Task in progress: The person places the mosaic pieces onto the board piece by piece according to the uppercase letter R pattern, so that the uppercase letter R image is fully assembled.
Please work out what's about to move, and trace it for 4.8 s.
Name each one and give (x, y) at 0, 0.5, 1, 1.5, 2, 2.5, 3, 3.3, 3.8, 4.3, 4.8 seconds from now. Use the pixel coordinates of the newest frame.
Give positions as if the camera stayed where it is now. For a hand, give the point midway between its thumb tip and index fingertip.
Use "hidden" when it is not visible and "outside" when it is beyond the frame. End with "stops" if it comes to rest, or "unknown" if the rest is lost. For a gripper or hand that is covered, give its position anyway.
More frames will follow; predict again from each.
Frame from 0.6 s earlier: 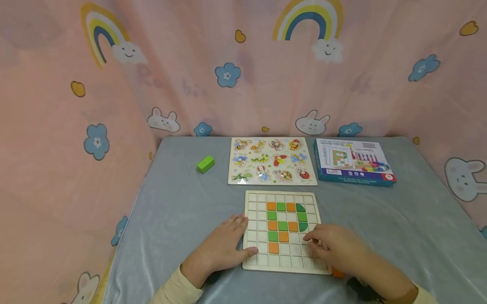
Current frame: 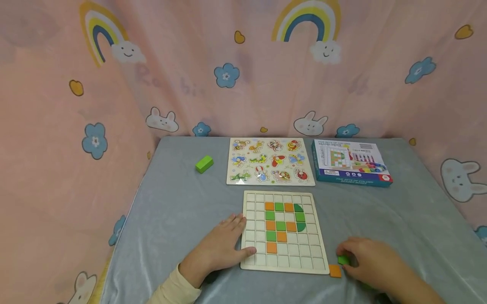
green square mosaic tile: (343, 260) (311, 258) (270, 260) stops
green square mosaic tile: (367, 282) (367, 282) (367, 282) (363, 277) (359, 273) (356, 268) (294, 249) stops
orange square mosaic tile: (335, 271) (335, 271) (335, 271) (335, 271) (335, 271) (335, 271) hidden hidden hidden (328, 264) (305, 262)
right hand: (343, 262) (314, 261) (278, 265) (301, 247) (355, 277) (352, 269) (299, 253) (296, 254) (318, 259) (332, 269) (309, 268)

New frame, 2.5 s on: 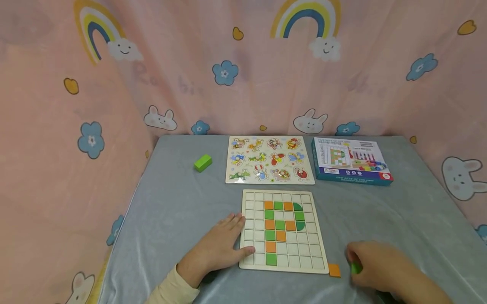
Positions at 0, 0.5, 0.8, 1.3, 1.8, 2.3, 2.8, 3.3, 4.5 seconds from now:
green square mosaic tile: (355, 268) (294, 248) stops
orange square mosaic tile: (334, 270) hidden hidden hidden (328, 263) (304, 261) stops
right hand: (352, 268) (298, 253) (295, 254) (318, 258) (331, 268) (308, 267) (310, 244) (305, 211) unknown

